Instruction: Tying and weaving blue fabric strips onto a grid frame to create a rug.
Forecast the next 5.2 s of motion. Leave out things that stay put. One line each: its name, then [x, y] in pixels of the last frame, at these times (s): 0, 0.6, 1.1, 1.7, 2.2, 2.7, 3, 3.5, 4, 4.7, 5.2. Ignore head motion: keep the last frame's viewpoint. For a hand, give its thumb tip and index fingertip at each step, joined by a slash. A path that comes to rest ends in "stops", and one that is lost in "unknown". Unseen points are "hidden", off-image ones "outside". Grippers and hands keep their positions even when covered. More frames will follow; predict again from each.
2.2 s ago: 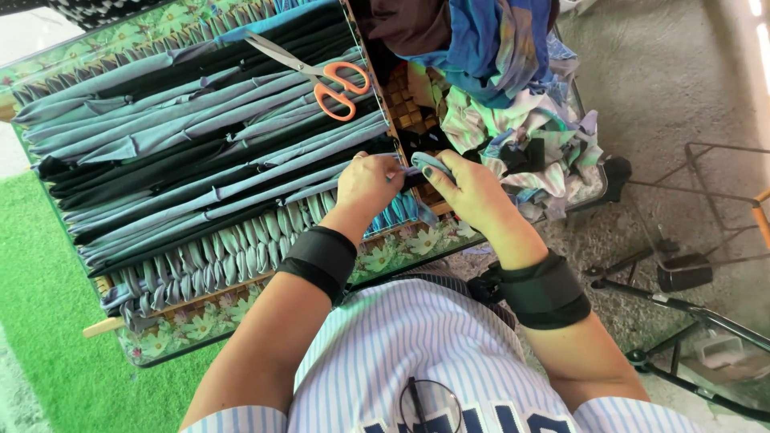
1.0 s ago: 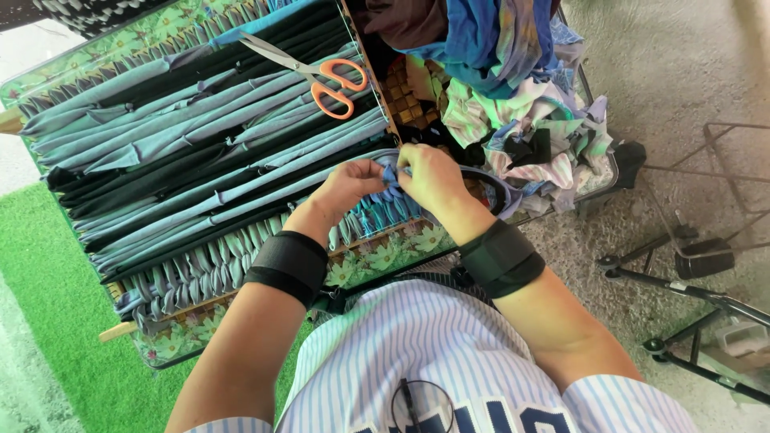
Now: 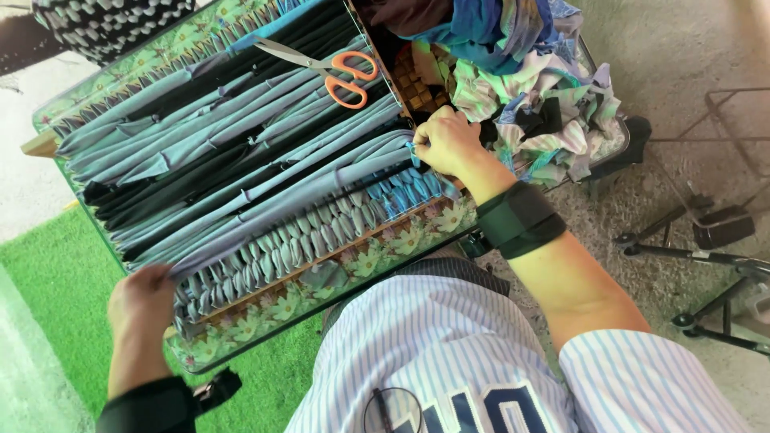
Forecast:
gray-blue and black fabric strips: [289, 207] [252, 233] [202, 231] [270, 257] [253, 169] [437, 131] [511, 116] [412, 137] [462, 124] [470, 126] [389, 161]
left hand: [168, 276]/[167, 266] [94, 317]/[92, 309] outside [136, 348]/[133, 340] [256, 167]/[249, 147] [408, 160]/[411, 158] [411, 158]/[397, 158] [407, 158]/[408, 148] [405, 162]/[408, 153] [402, 160]/[406, 149] [376, 172]/[376, 156]
right hand: [419, 152]/[419, 147] [413, 149]/[413, 147] [408, 167]/[404, 153] [406, 160]/[402, 156] [279, 218]/[262, 179] unknown

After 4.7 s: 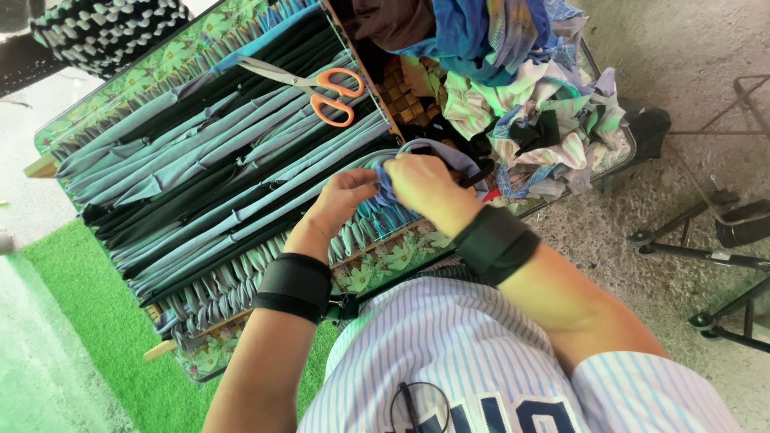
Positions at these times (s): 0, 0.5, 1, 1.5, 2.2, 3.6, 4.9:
gray-blue and black fabric strips: [443, 152] [362, 192] [301, 230] [320, 220] [255, 259] [164, 281] [264, 263]
left hand: [375, 189]/[381, 177] [349, 202]/[350, 185] [237, 252]/[244, 250] [229, 260]/[238, 255] [136, 284]/[146, 282] [53, 368]/[26, 339] [137, 370]/[130, 365]
right hand: [395, 179]/[395, 178] [375, 186]/[386, 175] [377, 180]/[381, 175] [442, 190]/[447, 169] [390, 192]/[393, 187] [386, 191]/[382, 180] [369, 190]/[376, 182]

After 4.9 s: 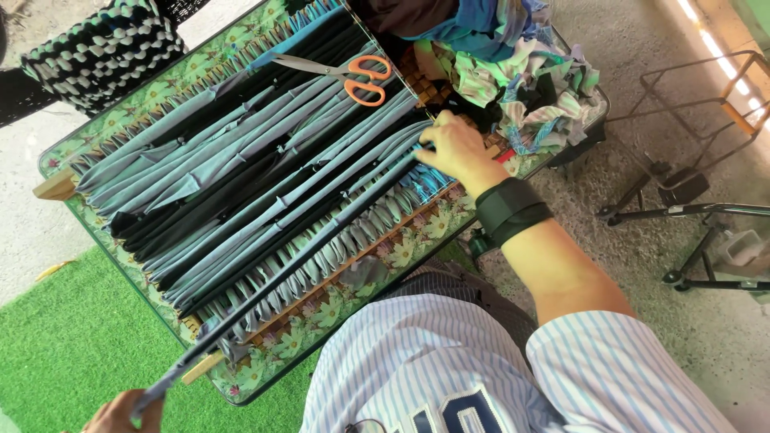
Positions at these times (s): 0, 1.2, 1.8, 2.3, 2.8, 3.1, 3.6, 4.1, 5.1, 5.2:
gray-blue and black fabric strips: [295, 265] hidden [451, 116] [478, 141] [391, 160] [282, 234] [266, 265] [320, 180] [452, 98] [421, 119]
left hand: [167, 405]/[155, 402] [406, 162]/[412, 160] [412, 158]/[396, 158] [404, 162]/[403, 156] [363, 178]/[360, 176] [141, 331]/[148, 337] [105, 383]/[107, 382] [260, 176]/[272, 157] [408, 150]/[394, 150] [399, 150]/[392, 155]

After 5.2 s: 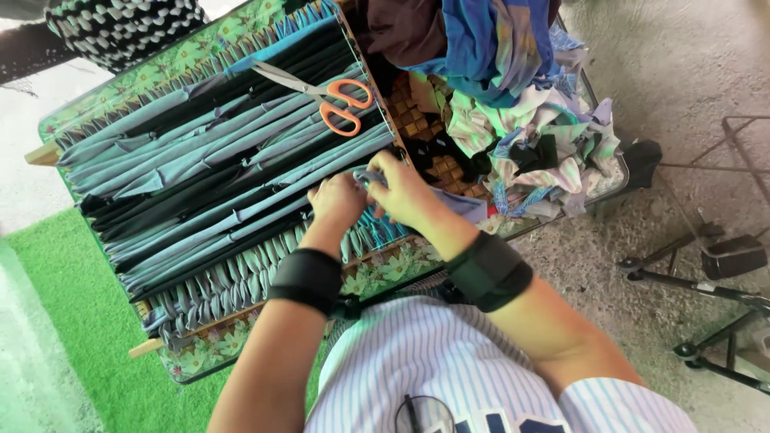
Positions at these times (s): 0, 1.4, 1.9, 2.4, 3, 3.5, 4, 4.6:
gray-blue and black fabric strips: [371, 178] [231, 259] [158, 262] [278, 226] [393, 192] [441, 200] [430, 192] [243, 263]
left hand: [365, 189]/[360, 190] [66, 355]/[73, 339] [87, 281]/[93, 262] [349, 212]/[348, 213] [368, 196]/[351, 196] [350, 201]/[351, 198] [325, 211]/[325, 190] [94, 353]/[97, 349]
right hand: [370, 187]/[372, 178] [364, 182]/[363, 177] [203, 263]/[180, 210] unknown

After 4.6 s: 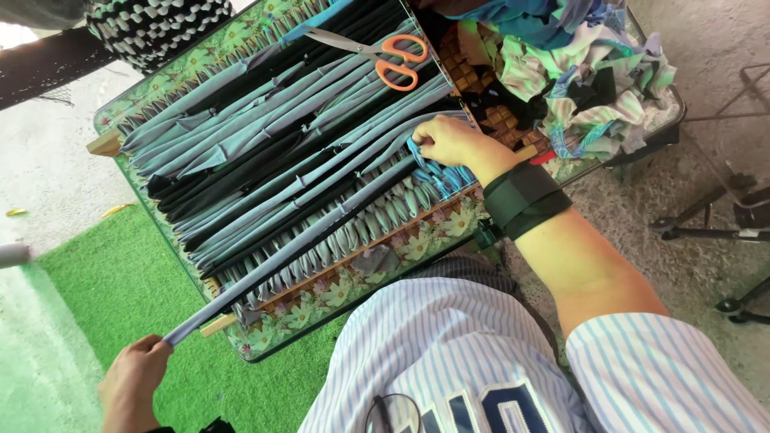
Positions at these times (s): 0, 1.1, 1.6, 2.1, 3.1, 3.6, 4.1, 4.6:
gray-blue and black fabric strips: [295, 247] [601, 129] [488, 133] [410, 160] [293, 237] [293, 240] [410, 116] [583, 91]
left hand: [166, 341]/[165, 339] [407, 176]/[416, 172] [422, 160]/[406, 156] [402, 177]/[404, 166] [162, 327]/[167, 328] [160, 317]/[164, 315] [356, 138]/[350, 125] [400, 160]/[395, 163]
right hand: [422, 151]/[418, 141] outside [490, 101]/[487, 87] [412, 157]/[412, 147] [413, 154]/[419, 154] [415, 158]/[417, 155] [404, 160]/[399, 149] [629, 13]/[603, 1]

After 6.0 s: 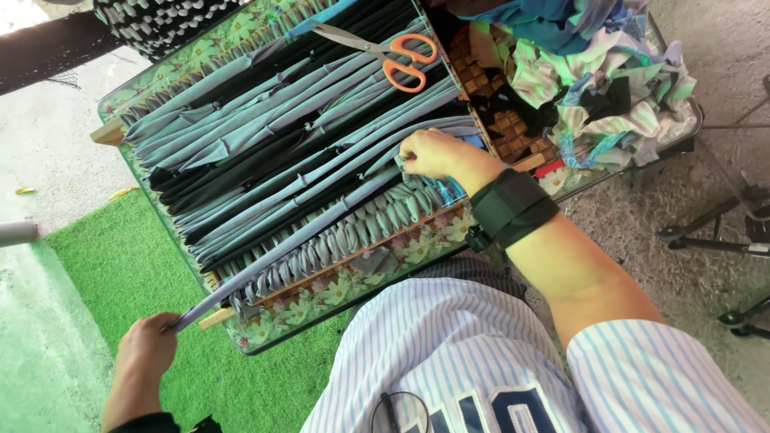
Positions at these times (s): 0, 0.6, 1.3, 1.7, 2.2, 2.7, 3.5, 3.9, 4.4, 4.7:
gray-blue and black fabric strips: [295, 241] [268, 210] [559, 148] [574, 143] [588, 136] [500, 153] [479, 169] [349, 208] [305, 242] [265, 232]
left hand: [171, 326]/[183, 313] [166, 268]/[172, 265] [379, 182]/[386, 180] [401, 175]/[391, 179] [399, 186]/[399, 184] [395, 174]/[385, 175] [380, 189]/[383, 173] [291, 243]/[295, 241] [190, 320]/[199, 317] [217, 252]/[225, 240]
right hand: [406, 169]/[407, 160] [367, 175]/[368, 147] [767, 37]/[741, 30] [655, 61]/[635, 50] [673, 51]/[630, 47] [528, 118]/[526, 104] [392, 187]/[387, 178] [402, 174]/[411, 169] [401, 173]/[400, 172] [292, 237]/[277, 186]

